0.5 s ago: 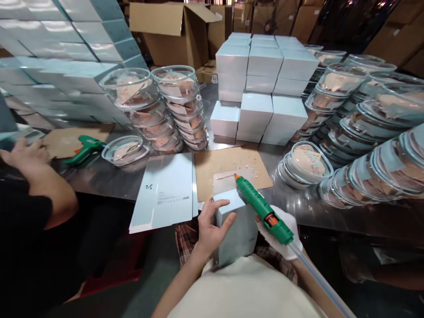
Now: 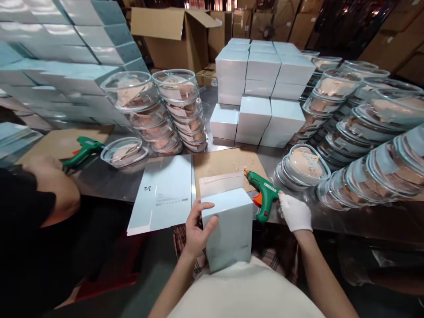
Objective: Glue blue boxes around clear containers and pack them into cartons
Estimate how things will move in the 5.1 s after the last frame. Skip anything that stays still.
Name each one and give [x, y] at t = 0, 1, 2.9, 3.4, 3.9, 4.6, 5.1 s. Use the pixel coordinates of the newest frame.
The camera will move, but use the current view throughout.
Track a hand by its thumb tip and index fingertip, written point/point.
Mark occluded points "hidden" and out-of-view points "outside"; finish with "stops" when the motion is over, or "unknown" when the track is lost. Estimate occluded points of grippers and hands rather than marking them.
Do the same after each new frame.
light blue paper box: [227, 225] [223, 219] [266, 162] [251, 187] [249, 192] [238, 190] [237, 195]
clear lidded container set: [305, 165] [305, 165] [368, 146] [341, 149] [309, 153] [243, 186] hidden
left hand: [215, 214]/[212, 207] [191, 204]/[192, 201] [255, 166]/[254, 160] [259, 212]/[235, 177] [257, 214]/[236, 189] [229, 236]/[224, 197] [225, 217]/[223, 197]

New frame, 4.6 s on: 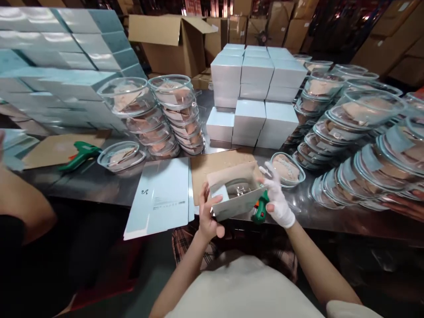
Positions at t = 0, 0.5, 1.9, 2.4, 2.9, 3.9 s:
green hot glue gun: [261, 208] [261, 208] [259, 210] [264, 188] [253, 185] [253, 185]
light blue paper box: [235, 193] [234, 196] [227, 227] [213, 222] [224, 228] [222, 189]
left hand: [226, 239]/[221, 201] [222, 220]/[220, 200] [228, 214]/[223, 206] [210, 209]/[205, 203] [211, 206]/[198, 192] [187, 171]/[195, 170]
right hand: [267, 211]/[251, 186] [269, 189]/[267, 199] [253, 220]/[256, 221] [264, 189]/[266, 202] [249, 195]/[237, 191] [245, 216]/[235, 225]

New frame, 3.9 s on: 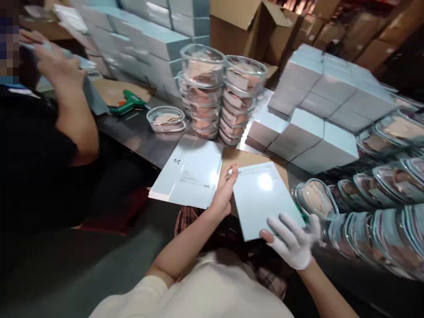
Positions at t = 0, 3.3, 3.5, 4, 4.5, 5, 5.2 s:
green hot glue gun: [301, 212] [301, 212] [290, 214] [376, 249] [296, 250] [298, 217] [296, 223]
light blue paper box: [265, 200] [271, 118] stops
light blue paper box: [189, 170] [253, 215] [242, 230] [251, 235] [255, 237] [249, 235] [248, 240]
left hand: [231, 166]/[231, 166] [247, 248]/[241, 221] [238, 231]/[235, 217] [250, 222]/[248, 214] [255, 231]/[253, 223] [244, 224]/[241, 216] [243, 228]/[240, 219]

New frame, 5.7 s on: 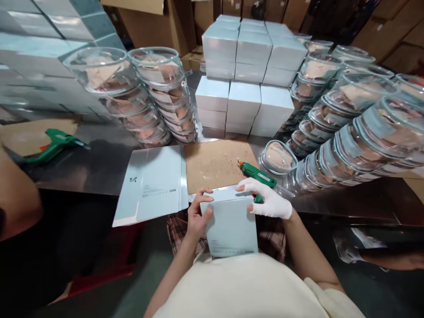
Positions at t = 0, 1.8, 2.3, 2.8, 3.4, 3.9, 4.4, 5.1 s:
green hot glue gun: [257, 175] [257, 175] [257, 175] [257, 175] [257, 175] [256, 189] [255, 206] [257, 172]
light blue paper box: [231, 223] [224, 184] [229, 187] [230, 183] [228, 185] [225, 199] [231, 210] [222, 206]
clear lidded container set: [278, 158] [287, 210] [289, 187] [227, 188] hidden hidden hidden hidden
left hand: [211, 208]/[209, 201] [220, 197]/[194, 167] [231, 203]/[208, 168] [209, 213]/[194, 182] [217, 209]/[213, 189] [217, 198]/[211, 189] [228, 199]/[222, 193] [213, 201]/[208, 194]
right hand: [249, 211]/[237, 196] [327, 215]/[278, 184] [312, 178]/[276, 163] [271, 181]/[260, 155] [264, 178]/[262, 179] unknown

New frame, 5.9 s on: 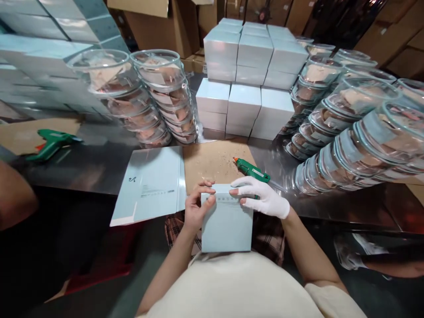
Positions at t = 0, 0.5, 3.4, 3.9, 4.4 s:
green hot glue gun: [252, 170] [252, 170] [252, 170] [252, 170] [263, 171]
light blue paper box: [227, 219] [234, 194] [283, 91] stops
light blue paper box: [150, 184] [150, 184] [226, 209] [223, 217] [219, 218]
left hand: [215, 195]/[213, 193] [197, 169]/[201, 163] [217, 230]/[203, 211] [214, 224]/[209, 213] [208, 207]/[204, 200]
right hand: [241, 203]/[231, 193] [245, 211]/[242, 211] [240, 218]/[241, 186] [258, 191]/[260, 187] [259, 183]/[263, 185]

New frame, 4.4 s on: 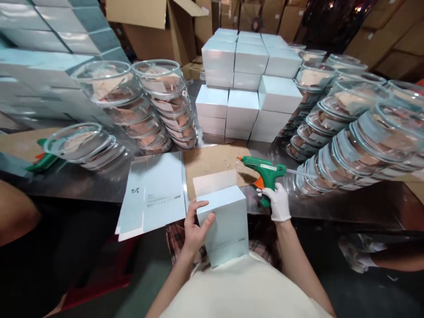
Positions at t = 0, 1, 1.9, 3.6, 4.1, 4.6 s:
green hot glue gun: [265, 171] [269, 182] [255, 177] stops
light blue paper box: [223, 221] [224, 216] [225, 226] outside [358, 178] [239, 187]
clear lidded container set: [399, 129] [399, 129] [399, 129] [399, 136] [339, 151] [259, 171]
left hand: [211, 210]/[207, 202] [217, 209]/[211, 202] [211, 210]/[207, 206] [357, 238]/[358, 195] [315, 197]/[296, 161] [228, 208]/[211, 172]
right hand: [261, 184]/[265, 186] [257, 193]/[261, 195] [245, 215]/[233, 201] [390, 100]/[397, 107] unknown

